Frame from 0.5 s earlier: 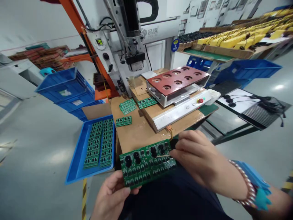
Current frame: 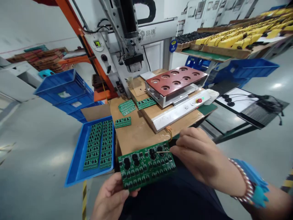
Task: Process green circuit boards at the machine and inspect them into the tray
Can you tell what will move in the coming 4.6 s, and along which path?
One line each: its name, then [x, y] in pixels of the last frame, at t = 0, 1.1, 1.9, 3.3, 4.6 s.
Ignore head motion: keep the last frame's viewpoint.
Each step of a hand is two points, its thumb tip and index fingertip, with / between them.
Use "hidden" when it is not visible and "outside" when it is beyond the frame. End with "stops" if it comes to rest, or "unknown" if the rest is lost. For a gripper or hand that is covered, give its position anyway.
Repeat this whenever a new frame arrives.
thin wooden stick: [164, 152] [167, 149] stops
right hand: [183, 155]/[173, 156] [185, 151]/[176, 153] stops

